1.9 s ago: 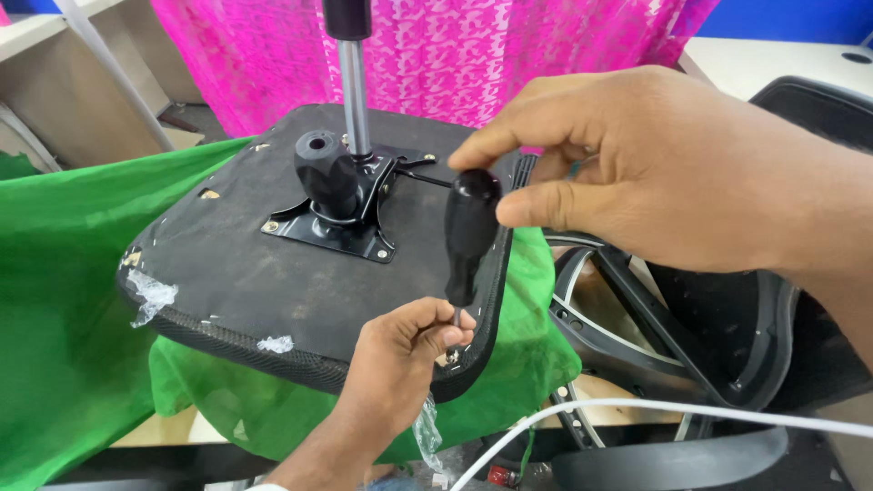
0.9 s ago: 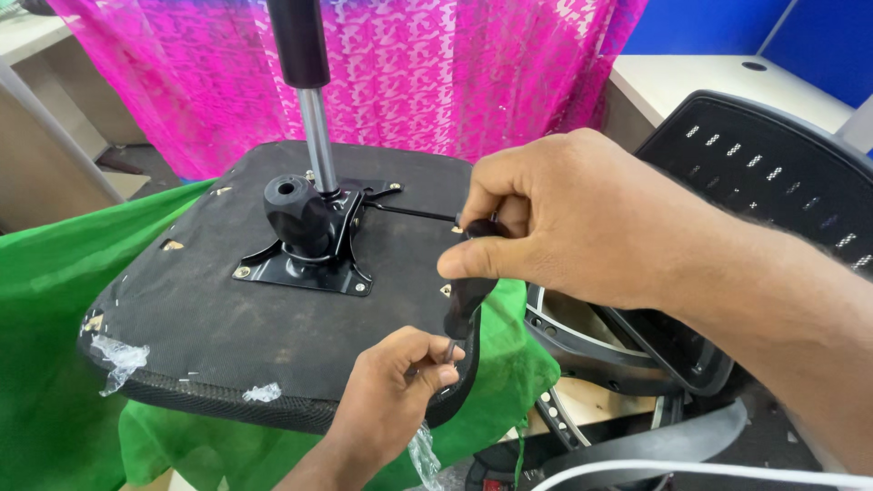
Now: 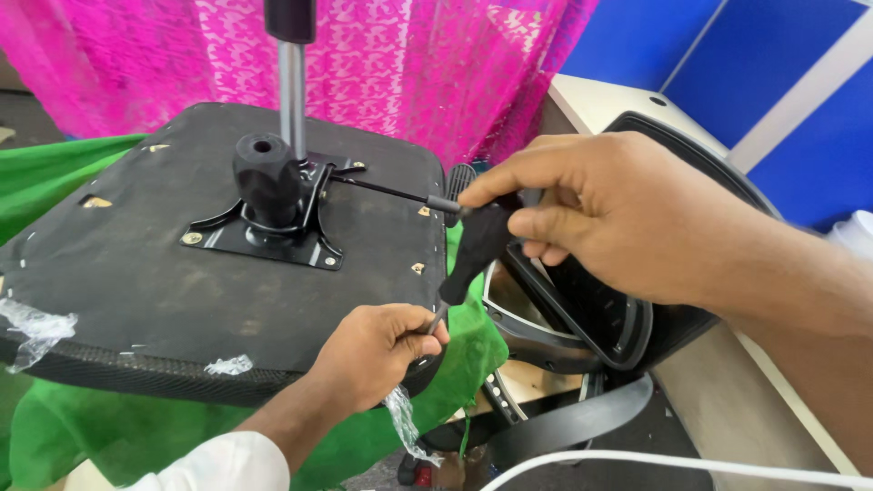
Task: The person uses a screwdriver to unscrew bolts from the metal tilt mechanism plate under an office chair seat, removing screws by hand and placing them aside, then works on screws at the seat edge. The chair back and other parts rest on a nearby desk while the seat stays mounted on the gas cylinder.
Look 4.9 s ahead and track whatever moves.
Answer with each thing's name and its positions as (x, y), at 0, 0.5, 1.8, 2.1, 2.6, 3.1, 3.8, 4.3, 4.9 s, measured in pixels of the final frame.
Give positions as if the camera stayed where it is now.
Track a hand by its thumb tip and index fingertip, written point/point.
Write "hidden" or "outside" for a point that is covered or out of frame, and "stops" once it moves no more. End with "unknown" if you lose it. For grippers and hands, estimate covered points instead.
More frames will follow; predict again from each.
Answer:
black-handled screwdriver: (473, 259) (491, 264) (502, 268) (500, 263) (497, 260) (493, 257) (494, 266) (497, 262) (487, 254)
right hand: (505, 222)/(465, 195) (510, 235)/(468, 207) (523, 220)/(505, 211) (529, 226)/(516, 204) (528, 224)/(509, 196) (522, 225)/(514, 190) (499, 227)/(500, 198) (505, 233)/(508, 204) (483, 234)/(464, 199)

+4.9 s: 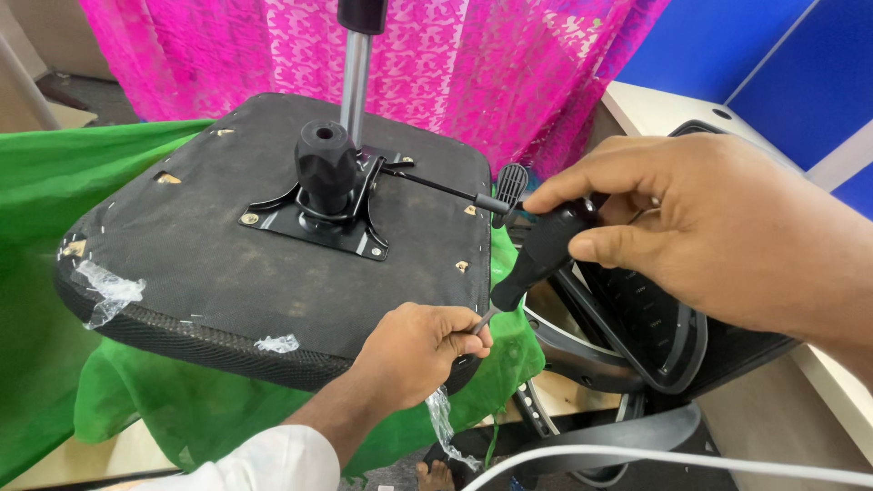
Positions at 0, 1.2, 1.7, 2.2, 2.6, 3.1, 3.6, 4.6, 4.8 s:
black-handled screwdriver: (535, 262) (542, 266) (533, 274) (532, 279) (531, 271) (532, 277) (533, 274) (537, 280) (537, 286)
right hand: (540, 241)/(520, 204) (562, 220)/(588, 230) (552, 231)/(571, 233) (537, 252)/(564, 250) (545, 255)/(522, 223) (525, 273)/(507, 232) (546, 265)/(523, 227) (546, 279)/(506, 237) (572, 277)/(556, 245)

